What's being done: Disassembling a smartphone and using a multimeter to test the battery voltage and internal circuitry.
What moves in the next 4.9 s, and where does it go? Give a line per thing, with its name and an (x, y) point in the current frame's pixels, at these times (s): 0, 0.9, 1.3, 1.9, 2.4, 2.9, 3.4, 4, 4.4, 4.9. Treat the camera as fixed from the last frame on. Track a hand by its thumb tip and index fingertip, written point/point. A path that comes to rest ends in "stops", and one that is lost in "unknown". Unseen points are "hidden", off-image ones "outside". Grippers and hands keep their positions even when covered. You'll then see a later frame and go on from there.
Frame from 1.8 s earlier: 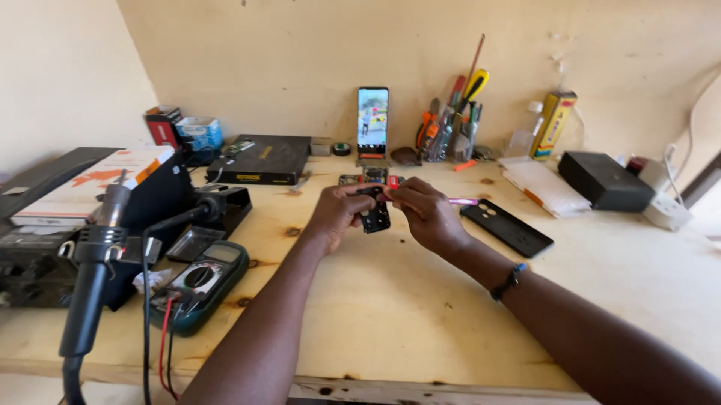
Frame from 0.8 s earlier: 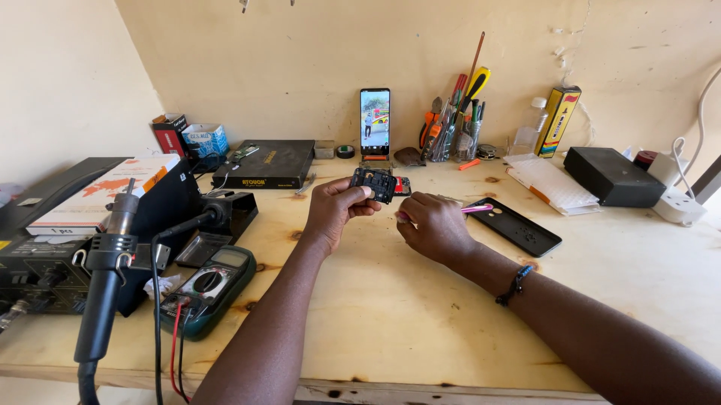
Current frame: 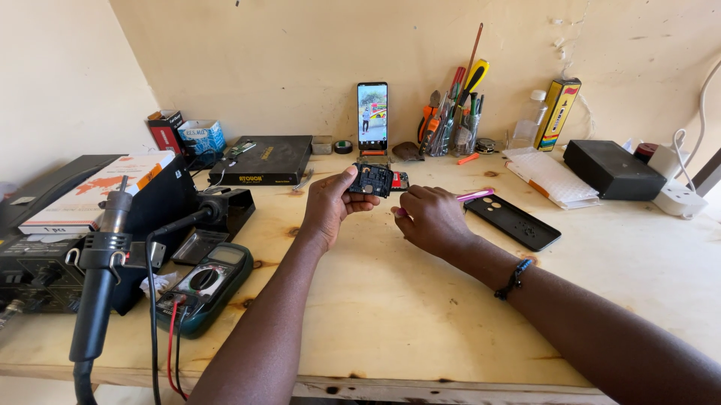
black phone motherboard cover: (371, 180) (383, 175) (385, 180) (377, 194) (386, 221) (388, 221) (391, 219) (394, 226) stops
pink-handled tool: (464, 197) (464, 195) (457, 194) (446, 192) (473, 131) (451, 103) (454, 101) (450, 107) stops
narrow black phone speaker module: hidden hidden hidden hidden (441, 203) (441, 203) (441, 203) (441, 200) (428, 193) (410, 185)
left hand: (356, 169)/(369, 178) (360, 162)/(376, 173) (372, 171)/(377, 181) (367, 185)/(372, 188) (381, 205)/(386, 213) (386, 203)/(385, 214) (384, 204)/(387, 210) (383, 212)/(388, 215) (386, 202)/(391, 201) (400, 198)/(402, 175)
right hand: (401, 211)/(407, 214) (401, 206)/(403, 203) (396, 203)/(401, 204) (394, 218)/(392, 212) (468, 104)/(473, 109) (467, 71)/(463, 66) (457, 92)/(469, 60) (435, 212)/(434, 193) (425, 195)/(424, 185) (419, 195)/(408, 179)

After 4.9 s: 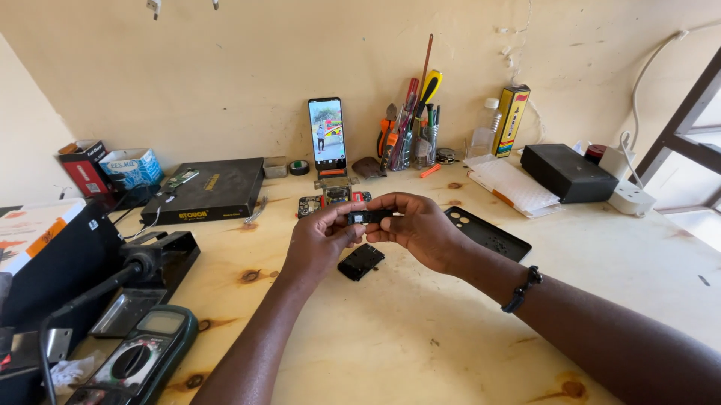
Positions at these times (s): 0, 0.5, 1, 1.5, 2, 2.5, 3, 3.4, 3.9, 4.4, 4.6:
black phone motherboard cover: (360, 261) (360, 261) (357, 269) (415, 251) (431, 230) (435, 235) (442, 244) stops
narrow black phone speaker module: (371, 216) (367, 218) (334, 210) (332, 213) (381, 259) (393, 283) stops
green digital multimeter: (133, 361) (133, 361) (133, 361) (133, 361) (133, 361) (133, 361) (133, 361) (147, 361) (333, 168) (325, 192) (315, 182)
red and black multimeter probe leads: outside outside outside outside outside outside outside outside (266, 318) (335, 336) (351, 326)
left hand: (361, 229)/(361, 202) (356, 229)/(357, 204) (331, 218)/(327, 197) (326, 221)/(324, 202) (371, 269)/(373, 249) (365, 253)/(361, 257) (346, 248)/(346, 249) (346, 242)/(345, 249) (410, 233)/(410, 227) (293, 187)/(331, 215) (290, 188)/(316, 193)
right hand: (382, 223)/(368, 205) (387, 229)/(383, 209) (343, 290)/(348, 256) (393, 264)/(415, 243) (408, 231)/(436, 225) (401, 238)/(417, 240) (221, 273)/(221, 254) (182, 384)/(139, 320) (361, 201)/(333, 128) (354, 190)/(304, 134) (312, 196)/(307, 128)

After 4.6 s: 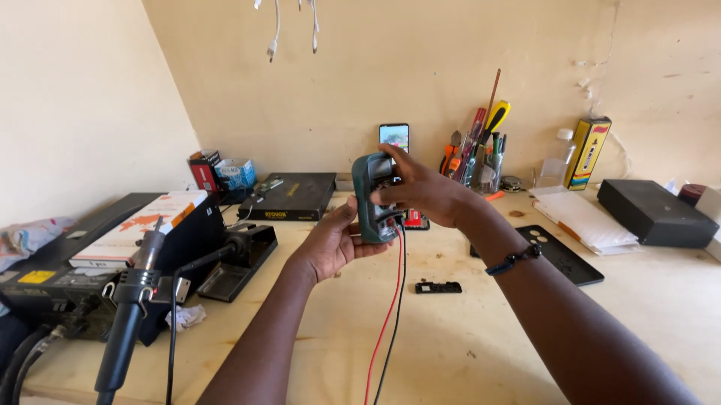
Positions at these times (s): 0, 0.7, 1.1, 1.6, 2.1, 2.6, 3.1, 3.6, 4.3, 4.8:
green digital multimeter: (377, 198) (379, 205) (377, 223) (356, 243) (329, 230) (324, 229) (326, 228) (325, 228) (310, 233) (310, 233)
red and black multimeter probe leads: (390, 315) (395, 320) (399, 330) (380, 340) (356, 286) (403, 262) (423, 214) (492, 134) (439, 202) (392, 219)
left hand: (356, 200)/(377, 207) (356, 233)/(373, 215) (362, 244)/(371, 227) (322, 218)/(335, 218) (305, 193)/(306, 217) (309, 197)/(310, 208) (311, 204)/(312, 215) (310, 199)/(300, 231) (416, 222)/(415, 215) (405, 225)/(410, 228)
right hand: (372, 207)/(375, 151) (362, 192)/(380, 169) (352, 221)/(376, 186) (333, 243)/(358, 201) (336, 283)/(351, 248) (389, 250)/(378, 243) (421, 214)/(404, 205) (482, 141)/(464, 116) (402, 143)/(399, 163) (374, 178)/(372, 175)

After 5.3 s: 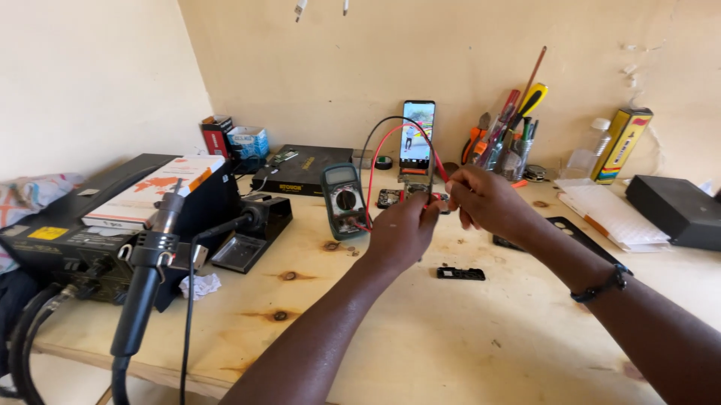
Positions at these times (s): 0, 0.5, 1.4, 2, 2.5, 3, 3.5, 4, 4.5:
green digital multimeter: (346, 201) (346, 201) (346, 201) (346, 201) (338, 214) (337, 211) (344, 211) stops
red and black multimeter probe leads: (439, 182) (470, 217) (438, 223) (351, 221) (311, 211) (319, 220) (323, 220) (349, 203) (468, 167)
left hand: (441, 205)/(432, 210) (448, 238)/(442, 241) (448, 216)/(453, 205) (363, 158)/(397, 188) (274, 154)/(307, 167) (320, 179)/(319, 175) (317, 179)/(319, 175) (322, 152)/(345, 150) (466, 239)/(455, 208)
right hand: (451, 186)/(449, 202) (487, 227)/(484, 226) (444, 259)/(448, 256) (409, 168)/(407, 164) (349, 206)/(337, 201) (341, 198)/(354, 206) (337, 196)/(354, 207) (364, 197)/(360, 205) (458, 171)/(453, 171)

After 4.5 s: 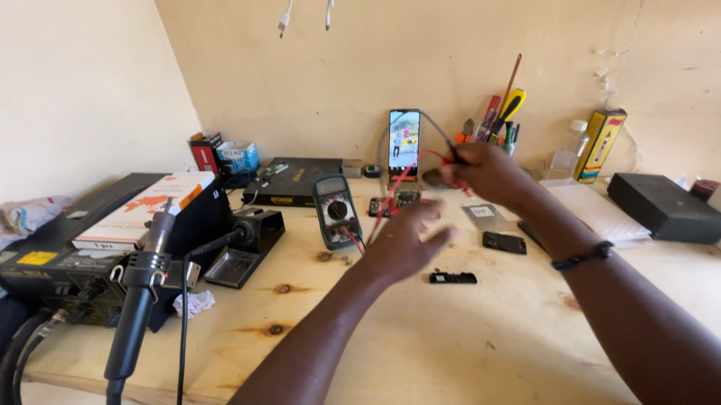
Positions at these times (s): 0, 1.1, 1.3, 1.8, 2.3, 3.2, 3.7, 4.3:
red and black multimeter probe leads: (454, 166) (514, 131) (515, 131) (515, 131) (517, 131) (513, 130) (515, 129) (521, 125)
left hand: (455, 236)/(442, 207) (337, 208)/(341, 201) (336, 207)/(339, 204) (335, 207)/(339, 204) (304, 184)/(312, 176) (336, 210)/(346, 211) (338, 210)/(345, 214) (403, 199)/(399, 199)
right hand: (444, 171)/(440, 171) (504, 137)/(500, 126) (508, 136)/(501, 132) (505, 138)/(501, 123) (508, 138)/(501, 124) (511, 139)/(501, 136) (510, 137)/(500, 134) (518, 126)/(505, 125)

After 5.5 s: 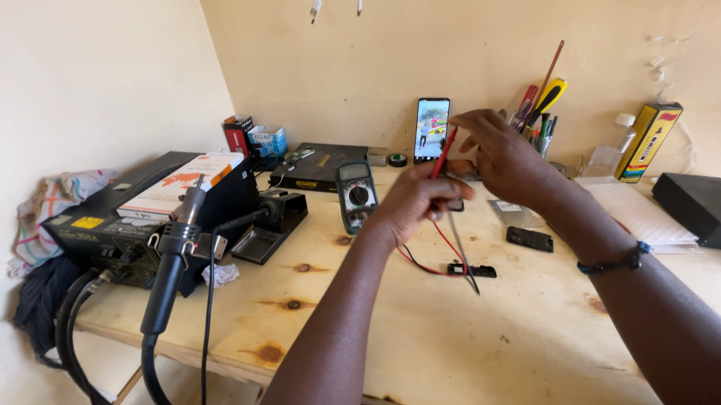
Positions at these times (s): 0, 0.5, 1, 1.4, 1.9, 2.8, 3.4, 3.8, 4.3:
red and black multimeter probe leads: (442, 161) (311, 171) (319, 169) (604, 151) (673, 271) (424, 181) (469, 211) (464, 208) (460, 203)
left hand: (466, 188)/(470, 176) (323, 170)/(327, 171) (326, 171)/(325, 167) (606, 173)/(621, 154) (640, 269)/(652, 259) (440, 184)/(435, 199) (468, 221)/(460, 229) (462, 220)/(456, 225) (459, 213)/(454, 219)
right hand: (482, 151)/(452, 119) (373, 182)/(380, 181) (354, 193)/(368, 191) (379, 204)/(368, 194) (374, 278)/(351, 295) (475, 133)/(477, 124) (320, 199)/(307, 194) (277, 237)/(262, 229) (277, 242)/(264, 242)

